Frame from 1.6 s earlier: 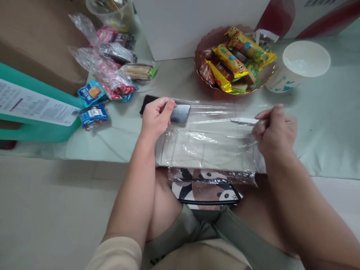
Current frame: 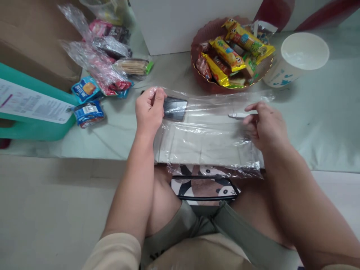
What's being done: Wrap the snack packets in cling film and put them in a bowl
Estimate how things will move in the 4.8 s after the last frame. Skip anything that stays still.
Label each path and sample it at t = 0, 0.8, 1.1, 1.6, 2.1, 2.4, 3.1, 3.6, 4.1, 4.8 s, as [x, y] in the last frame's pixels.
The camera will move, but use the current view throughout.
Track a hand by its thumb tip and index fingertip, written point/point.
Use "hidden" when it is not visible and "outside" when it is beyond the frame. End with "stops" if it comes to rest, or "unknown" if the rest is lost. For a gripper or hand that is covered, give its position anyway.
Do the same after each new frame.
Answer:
clear cling film sheet: [211, 132] [219, 120] [216, 120] [220, 105] [218, 108] [220, 114] [214, 119] [217, 116] [208, 124] [200, 125]
left hand: [163, 84]/[164, 98] [189, 120]/[185, 114] [179, 98]/[174, 99] [169, 101]/[169, 99] [175, 106]/[176, 103] [172, 102]/[171, 104] [173, 107]/[171, 92] [172, 106]/[168, 86] [172, 115]/[164, 94] [166, 118]/[151, 99]
right hand: [255, 93]/[247, 110] [270, 99]/[275, 102] [252, 109]/[259, 107] [256, 110]/[271, 111] unknown

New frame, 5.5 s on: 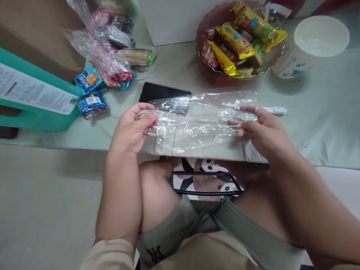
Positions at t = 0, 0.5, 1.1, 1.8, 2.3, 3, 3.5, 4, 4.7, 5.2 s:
clear cling film sheet: [198, 122] [200, 122] [199, 122] [209, 128] [207, 131] [203, 135] [201, 129] [204, 151] [214, 106] [222, 125]
left hand: [161, 112]/[151, 108] [159, 113]/[153, 117] [158, 114]/[154, 119] [173, 129]/[172, 132] [168, 129]/[163, 137] [155, 106]/[152, 110] [164, 106]/[157, 100] [179, 111]/[175, 107] [214, 116]/[213, 110] [206, 112]/[204, 109]
right hand: [238, 121]/[239, 110] [238, 123]/[241, 131] [237, 124]/[231, 127] [252, 120]/[252, 129] [247, 129]/[255, 141] [247, 118]/[249, 106] [248, 112]/[254, 113] [229, 122]/[232, 107] [226, 102]/[233, 103] [232, 107]/[236, 110]

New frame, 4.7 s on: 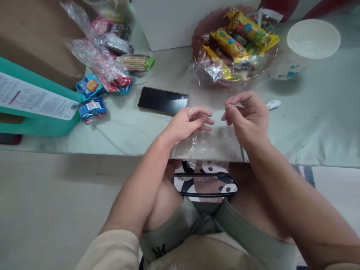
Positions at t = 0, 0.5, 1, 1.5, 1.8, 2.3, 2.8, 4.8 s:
clear cling film sheet: [211, 109] [220, 127] [219, 130] [216, 121] [212, 117] [217, 119] [209, 115] [323, 38]
left hand: [211, 119]/[210, 113] [204, 115]/[201, 112] [194, 117]/[199, 118] [208, 117]/[206, 108] [203, 115]/[202, 111] [194, 105]/[193, 110] [197, 118]/[194, 107] [229, 101]/[224, 102]
right hand: [222, 105]/[229, 106] [228, 109]/[232, 113] [242, 99]/[237, 96] [228, 106]/[238, 85] [218, 115]/[223, 115] [231, 110]/[235, 109] [222, 121]/[231, 107] [308, 38]/[311, 37]

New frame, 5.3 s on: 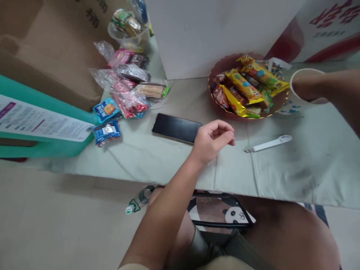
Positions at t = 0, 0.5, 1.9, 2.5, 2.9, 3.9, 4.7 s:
clear cling film wrapper: [121, 93] [121, 93] [115, 84] [197, 128] [218, 133] [224, 139] [219, 136]
bunch of red and green snack bars: [129, 103] [129, 103] [119, 89] [201, 142] [221, 146] [223, 142] [219, 140]
left hand: [238, 134]/[229, 134] [153, 114]/[155, 122] [139, 127]/[137, 134] [204, 131]/[195, 116] [226, 141]/[214, 126] [222, 151]/[227, 134] [217, 142]/[218, 144]

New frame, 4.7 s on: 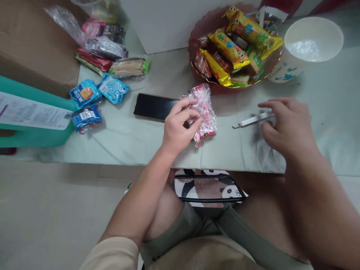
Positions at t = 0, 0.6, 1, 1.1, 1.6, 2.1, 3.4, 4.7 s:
clear cling film wrapper: [200, 113] [202, 111] [209, 109] [209, 110] [209, 111] [193, 103] [210, 123] [193, 151]
bunch of red and green snack bars: [201, 117] [202, 116] [208, 115] [209, 116] [209, 117] [194, 108] [211, 128] [209, 135]
white utility knife: [255, 119] [231, 122] [224, 127] [223, 126] [225, 126] [217, 133] [261, 111] [261, 111]
left hand: [199, 119]/[199, 121] [203, 119]/[192, 98] [211, 120]/[207, 123] [209, 121]/[207, 123] [209, 121]/[208, 117] [193, 111]/[187, 108] [178, 107]/[180, 111] [173, 131]/[163, 123]
right hand: [261, 122]/[250, 108] [229, 133]/[229, 132] [219, 131]/[218, 132] [217, 130]/[217, 132] [219, 130]/[220, 133] [214, 142]/[219, 150] [244, 131]/[241, 134] [226, 141]/[219, 135]

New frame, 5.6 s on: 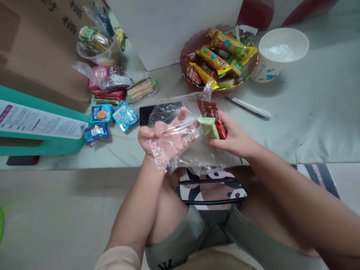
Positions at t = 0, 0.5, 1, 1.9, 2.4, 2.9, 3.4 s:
clear cling film wrapper: [180, 131] [172, 129] [180, 121] [174, 122] [172, 143] [173, 154] [177, 117]
bunch of red and green snack bars: [211, 121] [233, 117] [255, 0] [223, 50] stops
left hand: [173, 116]/[171, 136] [132, 116]/[145, 136] [138, 113]/[149, 131] [128, 120]/[145, 134] [121, 133]/[149, 140] unknown
right hand: [205, 143]/[201, 116] [231, 114]/[224, 106] [224, 52]/[241, 21] [231, 65]/[230, 54] [202, 121]/[210, 106] [204, 135]/[196, 122] [227, 117]/[225, 116]

